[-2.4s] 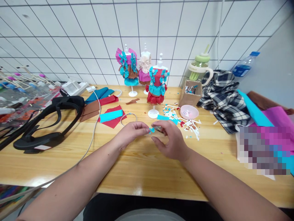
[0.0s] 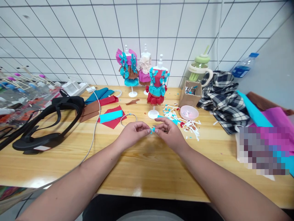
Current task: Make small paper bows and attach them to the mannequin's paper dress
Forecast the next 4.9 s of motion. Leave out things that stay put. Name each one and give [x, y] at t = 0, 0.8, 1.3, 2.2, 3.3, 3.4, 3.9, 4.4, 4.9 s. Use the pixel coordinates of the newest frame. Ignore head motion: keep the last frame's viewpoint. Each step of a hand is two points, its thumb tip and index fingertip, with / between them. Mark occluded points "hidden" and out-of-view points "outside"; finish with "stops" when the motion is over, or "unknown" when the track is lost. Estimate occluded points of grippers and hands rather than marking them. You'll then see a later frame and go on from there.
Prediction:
small turquoise paper bow: [153, 130] [152, 126] [151, 129] [151, 129] [153, 130] [153, 129] [153, 130] [150, 130] [154, 113]
mannequin in red and turquoise paper dress: [158, 87] [158, 87] [158, 87] [158, 87] [158, 87] [158, 87] [158, 87] [158, 87] [155, 94]
black thread snips: [162, 129] hidden hidden hidden [166, 129] [166, 128] [163, 124] [160, 121] [157, 116]
left hand: [153, 131]/[150, 131] [149, 123]/[151, 125] [155, 131]/[151, 134] [155, 133]/[150, 136] [156, 133]/[153, 134] [154, 131]/[151, 133] [155, 131]/[152, 134] [151, 128]/[150, 132] [150, 116]/[149, 111]
right hand: [155, 130]/[155, 121] [156, 127]/[157, 118] [156, 130]/[156, 120] [155, 130]/[155, 120] [158, 130]/[156, 120] [158, 129]/[157, 120] [156, 128]/[157, 119] [154, 131]/[150, 128] [160, 122]/[163, 118]

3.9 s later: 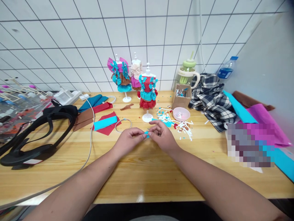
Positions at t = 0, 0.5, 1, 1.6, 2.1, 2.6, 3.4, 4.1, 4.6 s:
small turquoise paper bow: [147, 134] [144, 134] [145, 118] [147, 90] [139, 99] [138, 99] [138, 99] hidden hidden
mannequin in red and turquoise paper dress: [148, 92] [148, 92] [147, 99] [138, 93] [139, 101] [140, 102] [138, 101] [123, 94] [130, 96]
black thread snips: [154, 129] [152, 127] [149, 124] stops
left hand: [148, 135]/[146, 138] [144, 132]/[143, 137] [144, 120]/[143, 116] [139, 116]/[140, 125] [139, 122]/[140, 129] [138, 122]/[141, 126] [138, 123]/[139, 130] [133, 119]/[139, 123] [138, 123]/[143, 128]
right hand: [150, 132]/[150, 123] [148, 135]/[143, 132] [154, 126]/[156, 122] [151, 91]/[160, 90] [141, 101]/[150, 101] [141, 102]/[148, 101] [140, 102]/[149, 104] [147, 100]/[143, 97] [142, 107]/[134, 94]

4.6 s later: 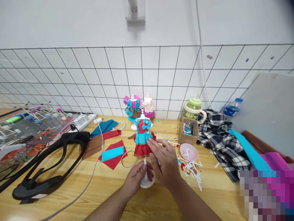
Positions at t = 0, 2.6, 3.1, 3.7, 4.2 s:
mannequin in red and turquoise paper dress: [143, 138] [137, 136] [137, 137] [141, 138] [142, 139]
left hand: [148, 165]/[152, 170] [144, 157]/[146, 157] [145, 158]/[147, 162] [148, 163]/[148, 158] [148, 162]/[149, 163]

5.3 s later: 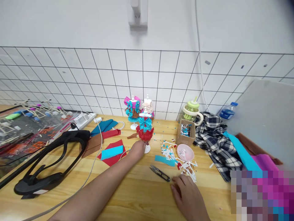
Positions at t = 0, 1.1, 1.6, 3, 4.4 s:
black thread snips: [160, 173] [156, 171] [140, 186] [153, 192] [153, 173]
folded turquoise paper strip: [112, 152] [116, 153] [111, 149] [105, 153] [105, 153]
large red paper sheet: [113, 158] [113, 158] [113, 158] [137, 183] [135, 161]
left hand: [146, 142]/[148, 145] [118, 154]/[117, 153] [112, 150]/[110, 143] [141, 174]/[139, 174] [142, 158]/[141, 153]
right hand: [174, 184]/[172, 181] [166, 184]/[158, 177] [147, 184]/[143, 179] [153, 179]/[152, 185] [146, 176]/[151, 176]

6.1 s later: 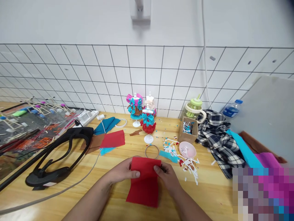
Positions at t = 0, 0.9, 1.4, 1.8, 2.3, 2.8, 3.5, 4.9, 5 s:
black thread snips: [163, 168] [164, 160] [159, 163] [165, 160] [168, 165] [169, 164] [162, 171] [162, 175] [162, 174]
large red paper sheet: [144, 181] [144, 178] [141, 174] [141, 176] [146, 175] [149, 170] [148, 178] [145, 172] [145, 173]
left hand: [141, 177]/[148, 163] [146, 171]/[148, 160] [142, 169]/[145, 157] [140, 167]/[143, 157] [144, 178]/[147, 161] [133, 155]/[148, 157] [141, 170]/[149, 164] [144, 177]/[148, 162] [143, 177]/[148, 162]
right hand: [154, 165]/[150, 166] [156, 164]/[159, 152] [151, 172]/[154, 156] [159, 164]/[159, 159] [162, 170]/[160, 164] [161, 168]/[166, 170] [156, 177]/[161, 179] [164, 173]/[168, 181] [164, 173]/[168, 181]

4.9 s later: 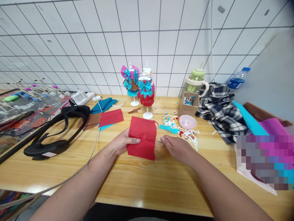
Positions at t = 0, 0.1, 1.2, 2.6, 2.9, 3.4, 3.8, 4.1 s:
black thread snips: [160, 142] [160, 141] [157, 145] [158, 144] [156, 144] [164, 136] [170, 130] [152, 154]
large red paper sheet: [142, 138] [142, 139] [143, 139] [142, 133] [142, 134] [138, 133] [140, 140] [143, 138]
left hand: [141, 142]/[145, 130] [140, 142]/[145, 130] [141, 144]/[147, 131] [140, 139]/[141, 132] [139, 136]/[141, 129] [136, 138]/[135, 126] [138, 130]/[138, 123] [140, 131]/[144, 129]
right hand: [162, 139]/[166, 148] [162, 139]/[166, 147] [159, 142]/[162, 150] [159, 141]/[164, 147] [159, 141]/[164, 147] [158, 141]/[164, 144] [163, 134]/[168, 133] [149, 158]/[150, 148]

